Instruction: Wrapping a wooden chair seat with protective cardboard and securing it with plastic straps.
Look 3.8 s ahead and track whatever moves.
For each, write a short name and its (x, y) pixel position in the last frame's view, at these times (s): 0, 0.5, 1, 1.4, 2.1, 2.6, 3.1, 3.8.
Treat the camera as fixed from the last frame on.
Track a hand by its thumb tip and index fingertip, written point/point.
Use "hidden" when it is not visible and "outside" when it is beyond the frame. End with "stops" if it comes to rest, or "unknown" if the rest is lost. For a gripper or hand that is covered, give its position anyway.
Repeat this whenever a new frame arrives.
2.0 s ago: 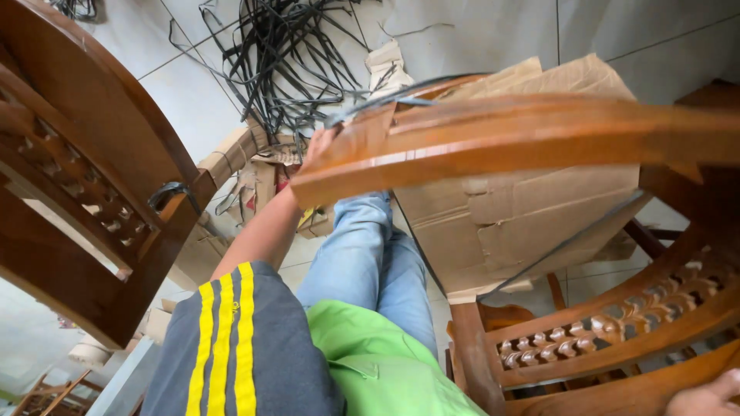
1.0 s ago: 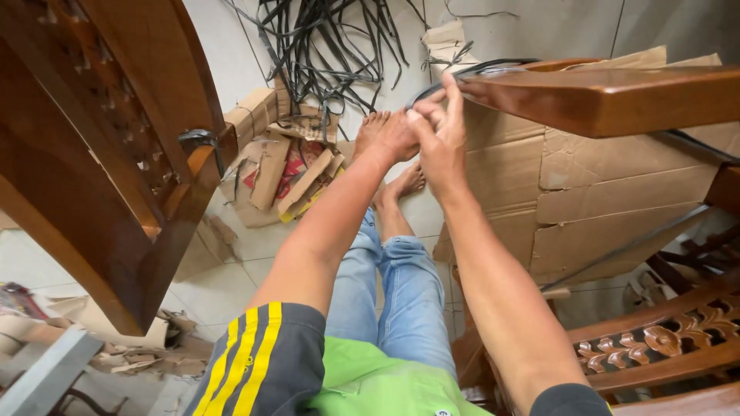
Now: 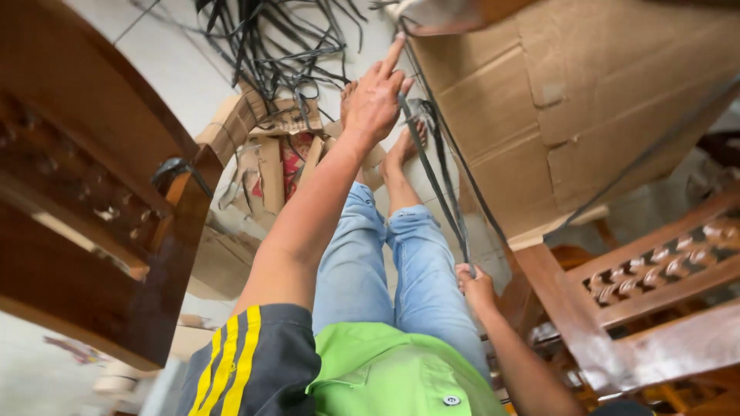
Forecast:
black plastic strap: (434, 173) (435, 172) (460, 177) (547, 164) (564, 148) (588, 164) (609, 154) (613, 155)
left hand: (413, 79)/(393, 94) (437, 139)/(416, 143) (467, 157)/(441, 160) (506, 127)/(503, 132) (538, 134)/(531, 132) (575, 145)/(577, 151) (591, 149)/(588, 143) (592, 150)/(592, 144)
right hand: (460, 272)/(457, 268) (467, 244)/(500, 223) (496, 212)/(486, 213) (607, 200)/(586, 206) (604, 176)/(586, 180) (609, 179)/(594, 180) (618, 164)/(618, 171) (595, 171)/(617, 164)

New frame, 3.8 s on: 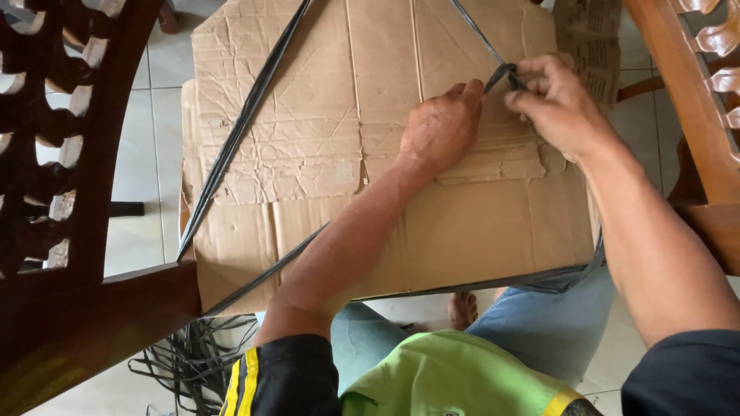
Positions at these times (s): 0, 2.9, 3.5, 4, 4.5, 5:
black plastic strap: (497, 76) (491, 81) (419, 53) (414, 90) (407, 82) (386, 83)
left hand: (479, 103)/(472, 101) (490, 96)/(481, 101) (486, 89)/(475, 94) (373, 72)/(378, 103) (323, 84)/(311, 121) (256, 91)/(255, 86)

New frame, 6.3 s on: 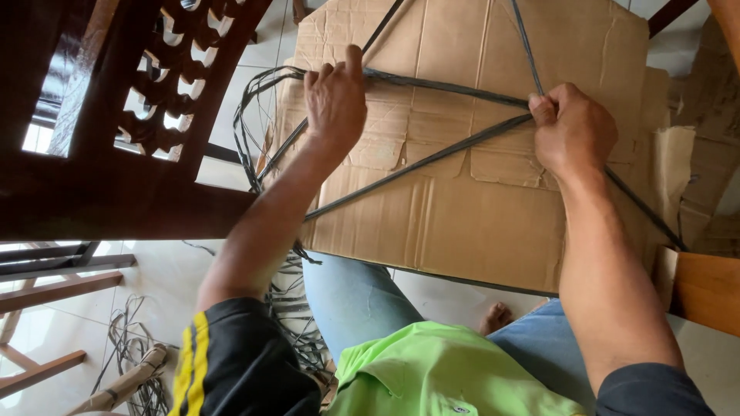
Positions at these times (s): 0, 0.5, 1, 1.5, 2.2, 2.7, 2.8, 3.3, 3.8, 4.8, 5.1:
black plastic strap: (451, 88) (486, 89) (460, 79) (455, 123) (468, 132) (486, 101) (496, 100) (485, 94) (481, 91) (493, 112) (434, 100)
left hand: (351, 83)/(355, 61) (434, 41)/(434, 22) (469, 145)/(470, 151) (562, 220)/(572, 255) (591, 249)/(574, 277) (583, 221)/(569, 227) (558, 173)/(558, 165) (547, 121)/(542, 125) (552, 131)/(549, 122) (486, 91)/(496, 91) (454, 100)/(462, 95)
right hand: (537, 96)/(545, 114) (542, 96)/(549, 112) (538, 95)/(548, 110) (533, 93)/(542, 113) (542, 118)/(541, 129) (551, 139)/(546, 139) (576, 130)/(575, 132) (594, 135)/(597, 139) (564, 159)/(583, 150) (506, 130)/(502, 88) (410, 62)/(405, 65)

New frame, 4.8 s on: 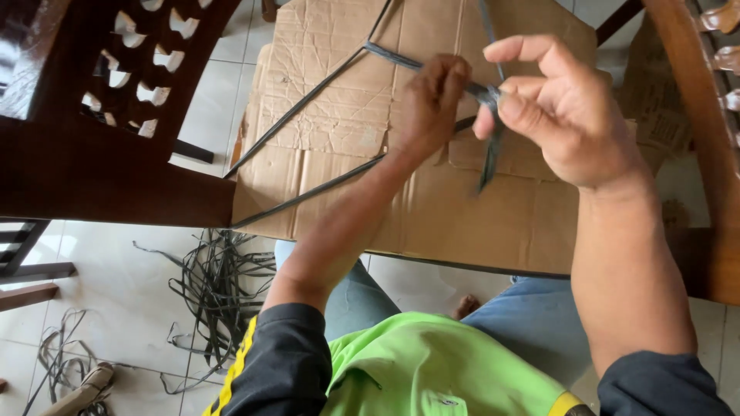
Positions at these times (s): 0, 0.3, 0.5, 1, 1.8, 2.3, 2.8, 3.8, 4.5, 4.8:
black plastic strap: (476, 92) (419, 82) (419, 68) (397, 59) (390, 56) (390, 55) (390, 58) stops
left hand: (466, 77)/(474, 78) (434, 86)/(442, 82) (394, 57)/(403, 51) (359, 20)/(360, 48) (347, 66)/outside (353, 51)/(358, 51) (351, 53)/(345, 58) (346, 69)/(336, 12) (352, 56)/(355, 71) (347, 74)/(350, 55)
right hand: (497, 100)/(492, 62) (401, 39)/(396, 42) (427, 26)/(426, 32) (408, 74)/(405, 41) (409, 69)/(404, 63) (408, 67)/(402, 64) (412, 65)/(404, 66) (411, 68)/(404, 67) (410, 65)/(412, 76) (411, 67)/(404, 67)

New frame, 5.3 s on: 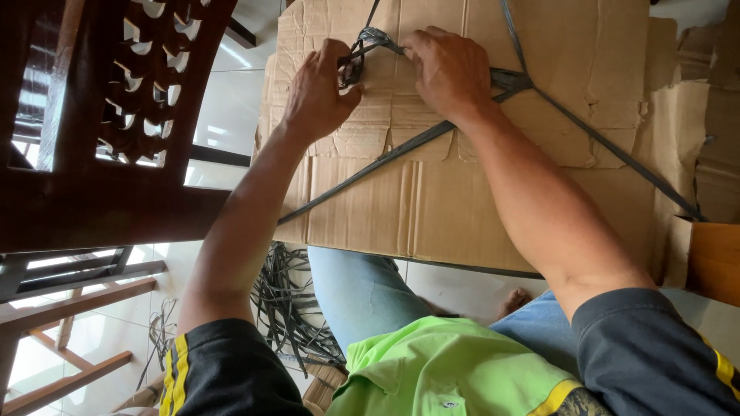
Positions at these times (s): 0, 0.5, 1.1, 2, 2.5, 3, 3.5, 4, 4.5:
black plastic strap: (395, 47) (397, 47) (396, 52) (403, 53) (402, 54) (424, 56) (428, 59) (424, 60) (432, 61)
left hand: (358, 90)/(348, 59) (340, 74)/(349, 73) (408, 84)/(403, 70) (408, 87)/(401, 80) (404, 100)/(408, 63) (399, 68)/(408, 23) (408, 57)/(414, 51) (411, 61)/(409, 62) (418, 50)/(414, 55)
right hand: (426, 57)/(406, 53) (427, 57)/(411, 59) (416, 59)/(414, 53) (408, 71)/(408, 79) (408, 72)/(411, 80) (441, 34)/(442, 45) (446, 39)/(439, 43) (411, 87)/(433, 78) (443, 42)/(447, 48)

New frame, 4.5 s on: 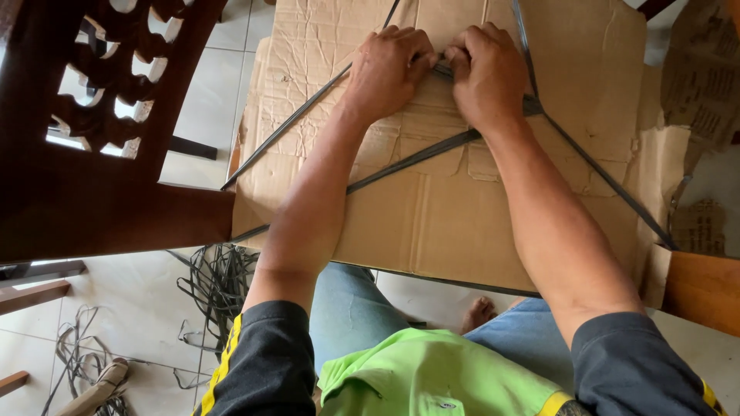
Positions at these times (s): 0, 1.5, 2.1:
black plastic strap: (443, 69) (421, 59) (421, 59)
left hand: (432, 56)/(426, 60) (433, 52)/outside (383, 30)/outside
right hand: (455, 52)/(459, 58) (436, 52)/outside outside

